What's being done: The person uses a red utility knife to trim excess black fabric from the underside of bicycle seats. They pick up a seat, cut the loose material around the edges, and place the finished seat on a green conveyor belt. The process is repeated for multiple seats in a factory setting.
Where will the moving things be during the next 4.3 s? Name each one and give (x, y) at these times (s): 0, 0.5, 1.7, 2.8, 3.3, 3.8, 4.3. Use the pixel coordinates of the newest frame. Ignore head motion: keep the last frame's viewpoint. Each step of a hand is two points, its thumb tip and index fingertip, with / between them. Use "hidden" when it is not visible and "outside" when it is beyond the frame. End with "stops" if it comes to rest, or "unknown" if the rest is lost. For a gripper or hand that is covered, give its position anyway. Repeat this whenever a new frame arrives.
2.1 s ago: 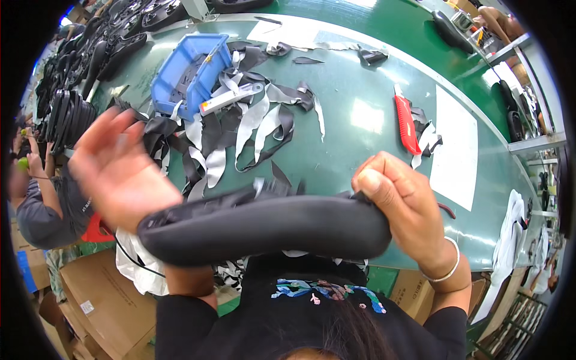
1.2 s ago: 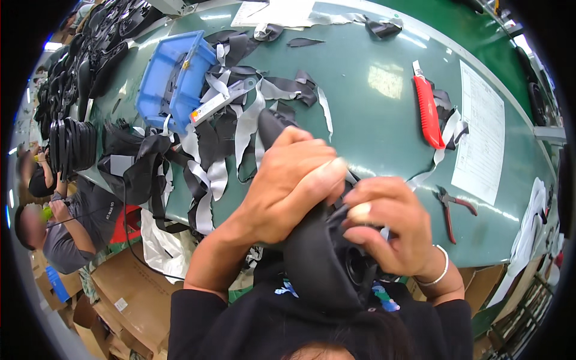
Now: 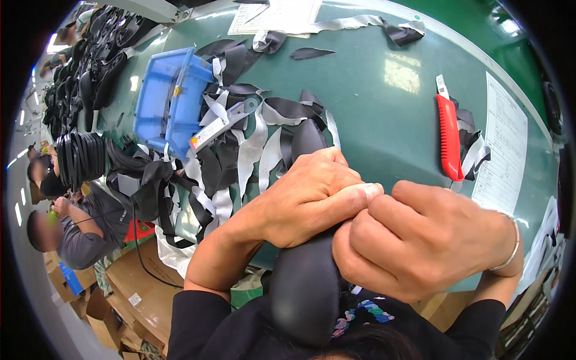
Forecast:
black bicycle seat: (308, 238) (320, 238) (312, 239) (318, 240) stops
left hand: (372, 191)/(340, 212) (367, 199)/(345, 224) (354, 191)/(332, 208) (358, 191)/(350, 221) (337, 185)/(346, 218) (329, 243)/(346, 239) (327, 250)/(335, 248)
right hand: (367, 234)/(364, 227) (394, 226)/(397, 226) (357, 231)/(345, 226) (383, 217)/(376, 222) (369, 246)/(367, 238) (360, 244)/(362, 239) (356, 249)/(366, 234)

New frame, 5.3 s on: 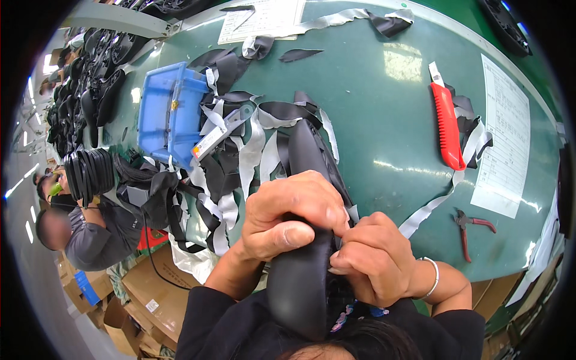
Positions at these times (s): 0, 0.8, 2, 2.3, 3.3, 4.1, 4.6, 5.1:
black bicycle seat: (306, 238) (314, 234) (378, 230) (504, 163) (523, 158) stops
black bicycle seat: hidden hidden outside outside outside outside (382, 6) (378, 39)
left hand: (308, 237)/(333, 234) (278, 243)/(288, 244) (301, 165)/(335, 187) (334, 166)/(350, 184) (406, 144)/(408, 145) (387, 117)/(401, 125) (401, 120)/(403, 125) (395, 140)/(401, 149)
right hand: (331, 262)/(336, 250) (366, 227)/(373, 197) (446, 250)/(446, 228) (534, 207)/(532, 192) outside outside (461, 94)/(450, 87) unknown

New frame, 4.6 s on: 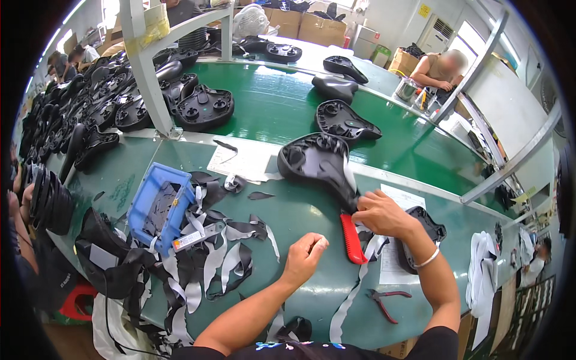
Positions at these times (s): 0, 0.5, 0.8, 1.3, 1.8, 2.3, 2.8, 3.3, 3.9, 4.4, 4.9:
black bicycle seat: (320, 165) (314, 189) stops
black bicycle seat: (335, 87) (335, 87) (323, 92) (381, 127) (385, 155) (402, 190) stops
black bicycle seat: (346, 121) (346, 121) (346, 121) (368, 159) (359, 177) stops
red utility knife: (351, 237) (351, 237) (351, 237) (351, 237) (351, 237) (351, 237) (351, 289) (306, 311) (291, 321) (281, 322) (274, 321)
red-handled cutting pliers: (387, 301) (387, 301) (387, 301) (387, 301) (387, 301) (387, 301) (387, 301) (380, 300) (333, 310) (320, 313) (314, 311)
left hand: (323, 241)/(324, 245) (319, 253)/(323, 259) (310, 255)/(316, 261) (316, 244)/(316, 251) (319, 242)/(317, 247) (324, 249)/(322, 250) (317, 311)/(317, 303) (317, 327)/(315, 298) (294, 348)/(296, 314) (284, 348)/(288, 319) (276, 347)/(280, 315)
right hand: (363, 218)/(355, 215) (313, 98)/(318, 80) (322, 93)/(325, 93) (381, 132)/(382, 128) (376, 171)/(390, 152) (383, 270)/(393, 257) (365, 291)/(350, 284) (382, 310)/(392, 292) (331, 329)/(336, 316) (319, 333)/(327, 324) (314, 333)/(318, 325)

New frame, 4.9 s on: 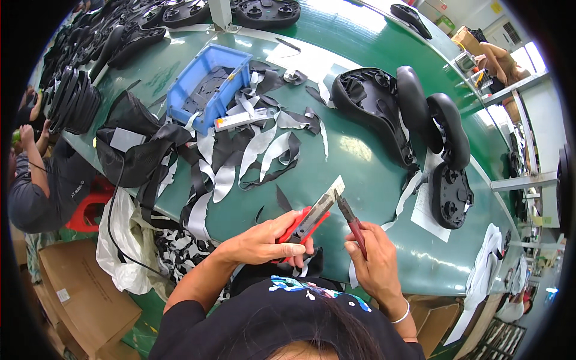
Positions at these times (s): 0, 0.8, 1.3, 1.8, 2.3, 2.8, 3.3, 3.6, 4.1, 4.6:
black bicycle seat: (451, 194) (451, 194) (451, 194) (449, 196) (445, 221) (210, 26) (242, 30) (237, 32) stops
black bicycle seat: (450, 129) (450, 129) (450, 129) (450, 129) (450, 129) (450, 129) (450, 129) (450, 129) (469, 151) (336, 200)
red utility knife: (311, 219) (237, 195) (275, 189) (463, 226) (462, 275) (405, 210) (401, 221) (401, 216) (411, 236) (389, 209)
red-handled cutting pliers: (351, 219) (259, 112) (354, 168) (368, 181) stops
left hand: (305, 250)/(314, 217) (244, 209)/(250, 181) (288, 198)/(291, 177) (357, 225)/(360, 226) (388, 244)/(383, 176) (192, 37)/(169, 58) (234, 25)/(220, 31) (409, 138)/(416, 112) (464, 151)/(459, 110) (331, 265)/(346, 253)
right hand: (347, 243)/(353, 236) (261, 137)/(274, 136) (342, 197)/(355, 179) (458, 222)/(463, 224) (451, 259)/(454, 268) (389, 206)/(397, 210) (387, 216)/(394, 217) (391, 220)/(399, 206) (407, 233)/(412, 226) (385, 219)/(390, 205)

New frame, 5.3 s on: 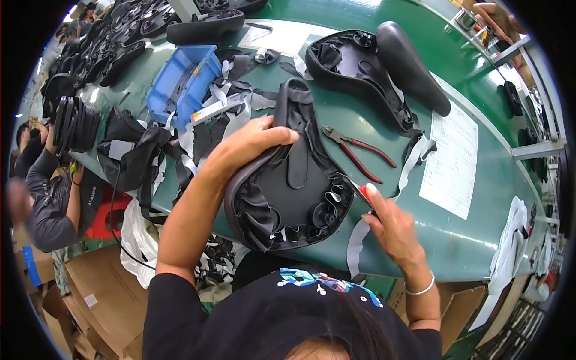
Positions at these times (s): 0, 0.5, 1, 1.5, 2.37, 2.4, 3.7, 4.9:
black bicycle seat: (290, 180) (287, 187) (284, 202) (297, 202) (287, 178) (285, 178) (328, 218) (328, 218)
black bicycle seat: (410, 67) (410, 67) (410, 67) (410, 67) (410, 67) (410, 67) (410, 67) (443, 84)
red utility knife: (363, 193) (352, 218) (383, 161) (375, 202) (352, 206) (354, 205) (379, 252) (457, 143)
black fabric strip: hidden hidden hidden (324, 174) (305, 124) (304, 124) (193, 101) (315, 184)
left hand: (297, 134)/(299, 136) (285, 144)/(287, 148) (257, 177)/(251, 160) (330, 193)/(318, 188) (299, 92)/(291, 112) (289, 92)/(292, 113) (215, 58)/(225, 68) (289, 138)/(305, 120)
right hand: (364, 215)/(370, 181) (350, 239)/(356, 209) (364, 184)/(381, 151) (371, 218)/(376, 184) (354, 225)/(363, 195) (358, 221)/(363, 190) (372, 268)/(385, 245) (435, 147)/(448, 115)

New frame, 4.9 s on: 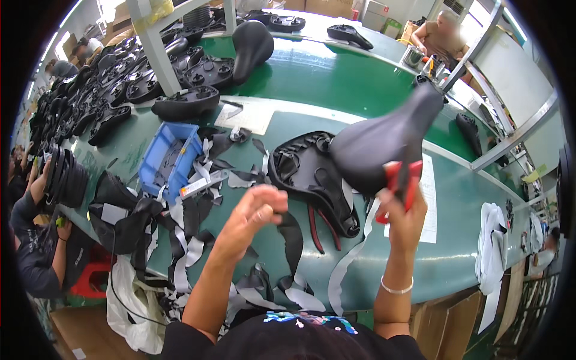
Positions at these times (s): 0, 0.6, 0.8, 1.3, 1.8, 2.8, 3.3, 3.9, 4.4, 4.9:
black bicycle seat: (385, 144) (253, 245) (259, 237) (256, 258) (261, 260) (258, 236) (265, 268) (261, 274) (257, 275) (266, 270)
red utility knife: (400, 189) (327, 243) (330, 235) (347, 259) (313, 213) (317, 255) (326, 241) (322, 246) (329, 293) (320, 272)
black fabric strip: hidden hidden hidden hidden hidden (269, 200) (197, 236) (239, 214) (197, 246) (270, 253)
left hand: (268, 210)/(278, 193) (243, 201)/(244, 196) (256, 195)/(256, 192) (230, 221)/(228, 221) (304, 240)/(296, 230) (242, 166)/(247, 180) (117, 208)/(129, 235) (226, 169)/(230, 187) (98, 263)/(121, 241) (278, 257)/(261, 254)
right hand: (382, 197)/(390, 169) (332, 259)/(324, 235) (338, 250)/(320, 231) (325, 274)/(336, 244) (311, 239)/(319, 204) (325, 269)/(323, 243) (342, 257)/(324, 235) (336, 260)/(321, 233) (324, 312)/(327, 287) (324, 289)/(326, 260)

